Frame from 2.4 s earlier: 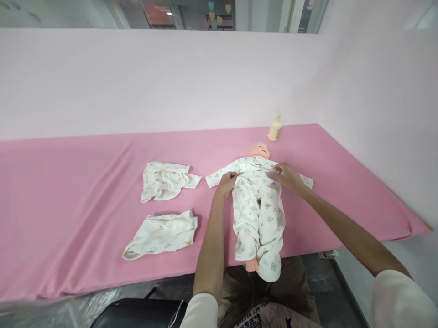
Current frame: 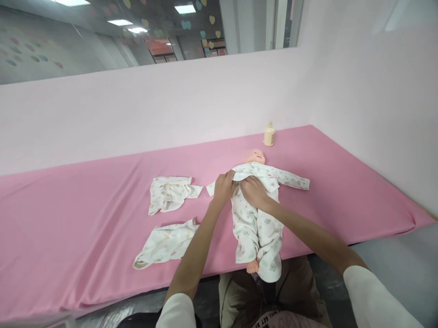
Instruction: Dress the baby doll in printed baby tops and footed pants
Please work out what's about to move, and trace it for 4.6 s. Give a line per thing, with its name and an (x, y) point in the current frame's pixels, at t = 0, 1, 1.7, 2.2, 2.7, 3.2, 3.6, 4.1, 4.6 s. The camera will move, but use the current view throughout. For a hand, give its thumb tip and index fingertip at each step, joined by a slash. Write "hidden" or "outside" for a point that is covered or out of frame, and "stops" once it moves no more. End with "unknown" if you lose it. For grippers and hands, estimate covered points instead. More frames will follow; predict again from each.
left hand: (231, 179)/(236, 177) (234, 170)/(233, 176) (235, 172)/(235, 168) (235, 174)/(237, 167) (234, 175)/(237, 169) (233, 172)/(237, 173) (245, 196)/(247, 196) (233, 190)/(235, 186) (230, 200)/(230, 206)
right hand: (243, 184)/(239, 185) (245, 173)/(243, 173) (275, 182)/(270, 185) (275, 189)/(274, 192) (274, 182)/(272, 184) (273, 173)/(268, 171) (270, 198)/(266, 198) (282, 187)/(278, 187) (280, 204)/(282, 210)

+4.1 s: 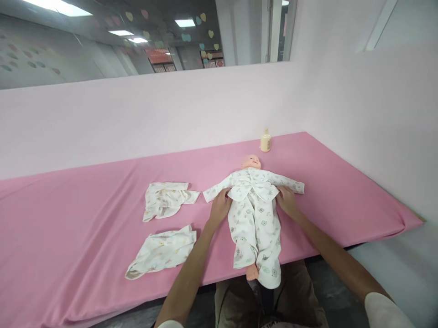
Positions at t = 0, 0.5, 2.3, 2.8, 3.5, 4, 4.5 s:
left hand: (230, 195)/(232, 192) (227, 206)/(228, 211) (250, 189)/(252, 192) (248, 189)/(251, 195) (247, 172)/(251, 168) (247, 172)/(250, 174) (241, 174)/(243, 174)
right hand: (279, 192)/(275, 192) (277, 209)/(279, 215) (251, 173)/(252, 172) (247, 171)/(246, 171) (253, 168)/(253, 174) (255, 169)/(258, 171) unknown

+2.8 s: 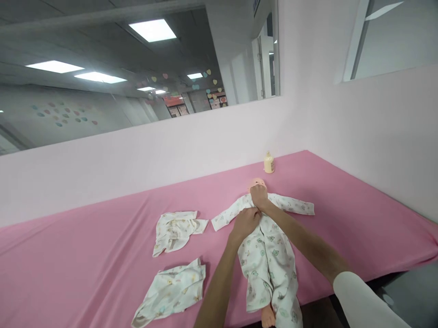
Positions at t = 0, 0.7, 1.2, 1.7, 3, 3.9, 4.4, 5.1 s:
left hand: (257, 213)/(261, 219) (254, 196)/(259, 191) (255, 195)/(258, 197) (249, 198)/(251, 198) (251, 197)/(253, 201) (247, 201)/(247, 203) (255, 205)/(257, 208) (256, 205)/(253, 209)
right hand: (254, 194)/(254, 194) (260, 191)/(261, 196) (262, 192)/(265, 194) unknown

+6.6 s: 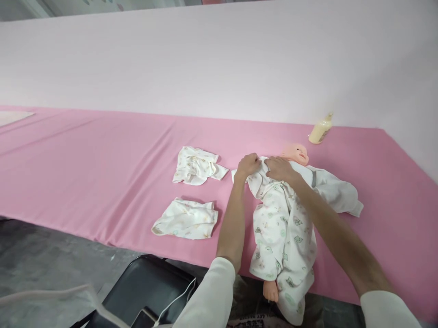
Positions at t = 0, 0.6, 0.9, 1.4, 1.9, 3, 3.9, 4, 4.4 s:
baby doll: (287, 194) (293, 195) (297, 194) (295, 195) (300, 195) (293, 196) stops
white long-sleeved baby top with gray-green print: (301, 179) (264, 179) (262, 181) (257, 180) (256, 182) (323, 189) (326, 192) (329, 193) (332, 195)
left hand: (260, 160)/(259, 163) (255, 164)/(248, 167) (247, 163)/(243, 166) (247, 159)/(241, 163) (243, 165)/(238, 168) (256, 156)/(255, 157) (316, 185)/(313, 187) (316, 185)/(313, 188) (327, 186)/(326, 187)
right hand: (269, 173)/(265, 167) (274, 172)/(267, 160) (284, 167)/(277, 156) (260, 164)/(257, 164) (268, 165)/(266, 160) (358, 187)/(355, 191) (395, 201)/(385, 203) (404, 204)/(394, 205) (375, 194)/(374, 197)

